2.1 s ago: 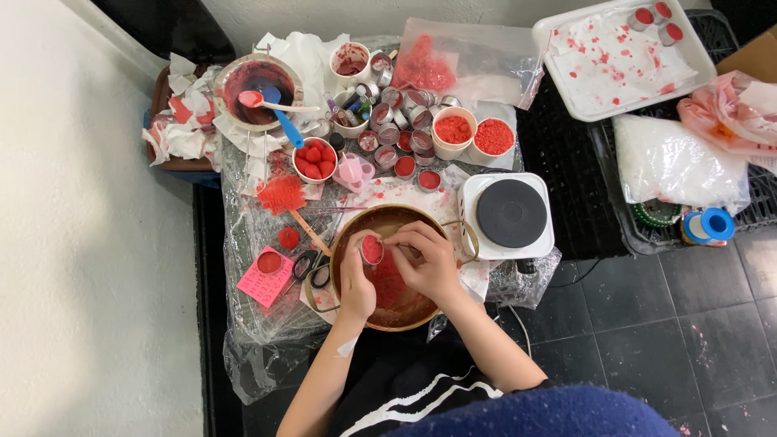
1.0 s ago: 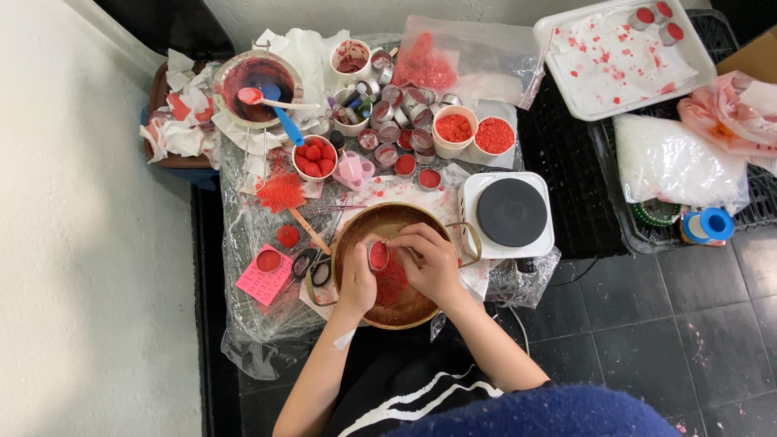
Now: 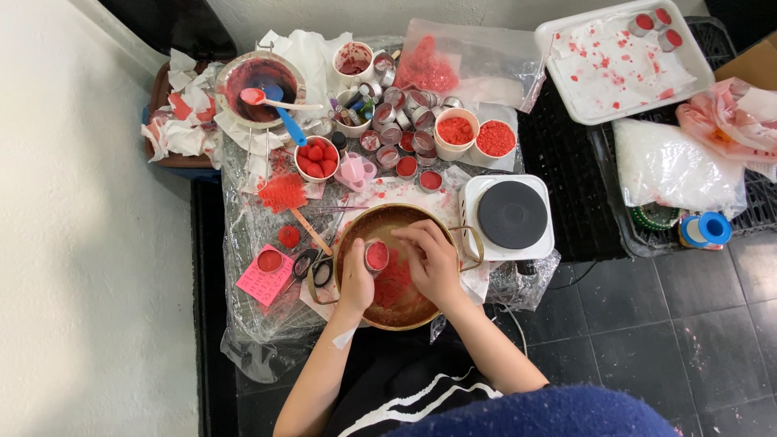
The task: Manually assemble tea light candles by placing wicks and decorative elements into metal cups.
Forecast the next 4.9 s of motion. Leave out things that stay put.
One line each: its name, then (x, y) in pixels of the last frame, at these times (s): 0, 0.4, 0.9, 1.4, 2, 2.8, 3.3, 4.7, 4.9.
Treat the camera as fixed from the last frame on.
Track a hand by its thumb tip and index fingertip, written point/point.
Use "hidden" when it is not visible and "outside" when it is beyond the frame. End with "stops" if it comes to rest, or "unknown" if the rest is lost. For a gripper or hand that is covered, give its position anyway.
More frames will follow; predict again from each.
metal tea light cup with red wax: (376, 255) (384, 259) (386, 259) (374, 249) (369, 241) (378, 244) (382, 251) (381, 257) (379, 256)
left hand: (355, 241)/(381, 243) (370, 241)/(383, 257) (371, 241)/(384, 259) (354, 237)/(382, 241) (354, 239)/(368, 229) (370, 245)/(376, 230) (373, 245)/(386, 239) (362, 242)/(389, 245) (359, 242)/(385, 246)
right hand: (404, 241)/(397, 230) (391, 250)/(388, 238) (393, 248)/(391, 235) (398, 241)/(396, 226) (394, 250)/(388, 239) (400, 245)/(393, 236) (399, 245)/(392, 237) (396, 245)/(394, 238) (403, 244)/(398, 239)

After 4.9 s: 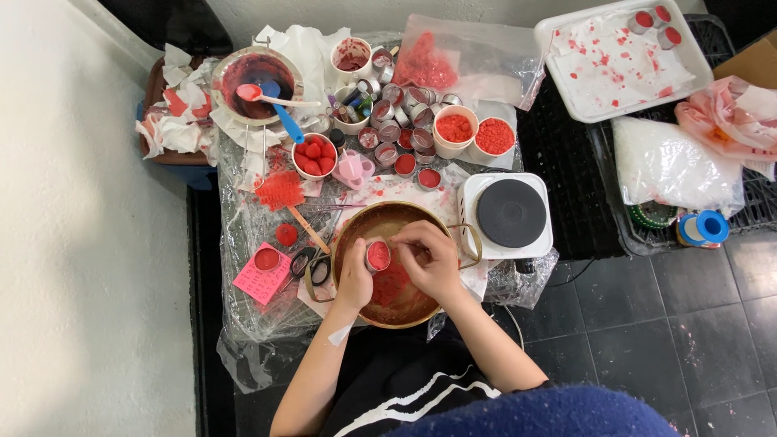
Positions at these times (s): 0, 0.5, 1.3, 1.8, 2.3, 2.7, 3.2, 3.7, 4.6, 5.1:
metal tea light cup with red wax: (378, 255) (380, 257) (384, 261) (378, 258) (371, 253) (370, 238) (375, 232) (377, 230) (385, 236) (369, 230)
left hand: (357, 240)/(384, 244) (362, 242)/(386, 246) (369, 252)/(378, 246) (361, 242)/(384, 249) (356, 239)/(375, 257) (358, 235)/(376, 235) (373, 243)/(373, 216) (384, 247)/(371, 217) (389, 253)/(383, 227) (381, 247)/(371, 213)

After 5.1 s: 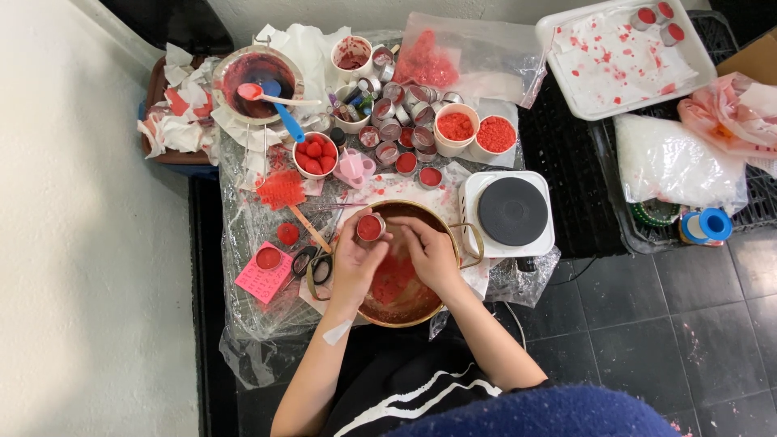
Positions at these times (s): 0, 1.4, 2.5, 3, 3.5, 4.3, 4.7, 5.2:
metal tea light cup with red wax: (369, 227) (376, 231) (378, 231) (378, 235) (381, 241) (379, 230) (375, 230) (371, 231)
left hand: (382, 244)/(372, 211) (388, 245)/(371, 219) (387, 246)/(373, 219) (388, 250)/(375, 224) (388, 255)/(381, 229) (388, 246)/(374, 218) stops
right hand: (404, 230)/(392, 221) (396, 242)/(395, 233) (398, 243)/(396, 235) (397, 246)/(394, 236) (399, 240)/(398, 233) (402, 235)/(404, 227) (400, 234)/(399, 225) (397, 239)/(394, 229)

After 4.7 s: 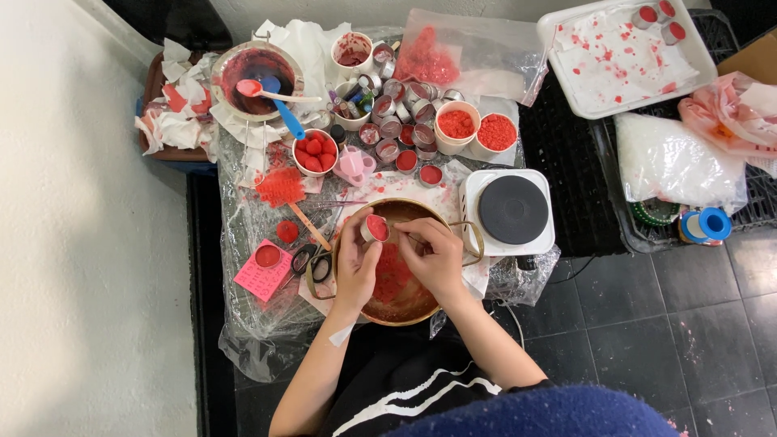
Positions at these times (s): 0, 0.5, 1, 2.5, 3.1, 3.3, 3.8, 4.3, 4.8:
metal tea light cup with red wax: (375, 228) (371, 230) (376, 235) (373, 259) (373, 254) (377, 256) (380, 259) (373, 255) (374, 247)
left hand: (379, 243)/(369, 212) (374, 236)/(374, 214) (375, 237)/(382, 220) (361, 237)/(383, 249) (358, 236)/(380, 243) (367, 241)/(379, 243) (366, 236)/(385, 242) (355, 236)/(376, 233) (357, 235)/(380, 246)
right hand: (401, 233)/(399, 223) (397, 238)/(394, 227) (401, 239)/(396, 229) (393, 254)/(383, 246) (395, 249)/(386, 243) (396, 248)/(387, 243) (396, 250)/(386, 245) (406, 238)/(400, 232) (401, 242)/(396, 231)

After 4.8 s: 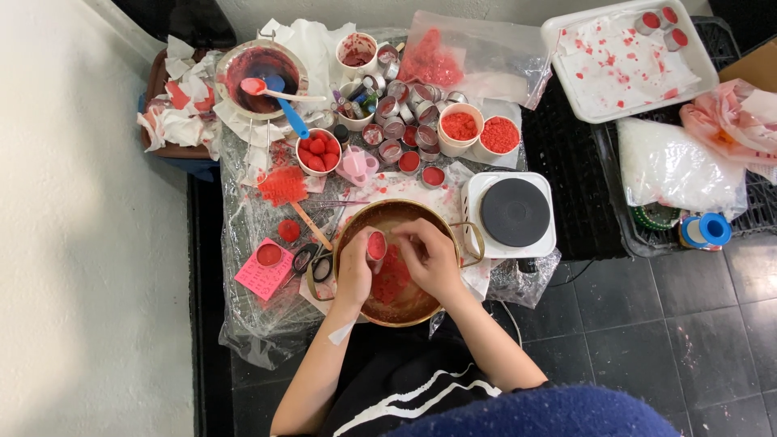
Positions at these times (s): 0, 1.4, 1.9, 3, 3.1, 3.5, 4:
metal tea light cup with red wax: (375, 246) (384, 239) (388, 247) (378, 264) (376, 263) (373, 249) (383, 232)
left hand: (359, 234)/(381, 245) (375, 237)/(391, 225) (376, 241)/(391, 233) (369, 242)/(386, 244) (365, 239)/(388, 246) (359, 227)/(384, 252) (394, 243)/(381, 221)
right hand: (403, 241)/(398, 230) (406, 236)/(401, 230) (406, 240)/(397, 234) (394, 255)/(387, 250) (394, 254)/(389, 247) (413, 242)/(390, 217) (405, 234)/(405, 225)

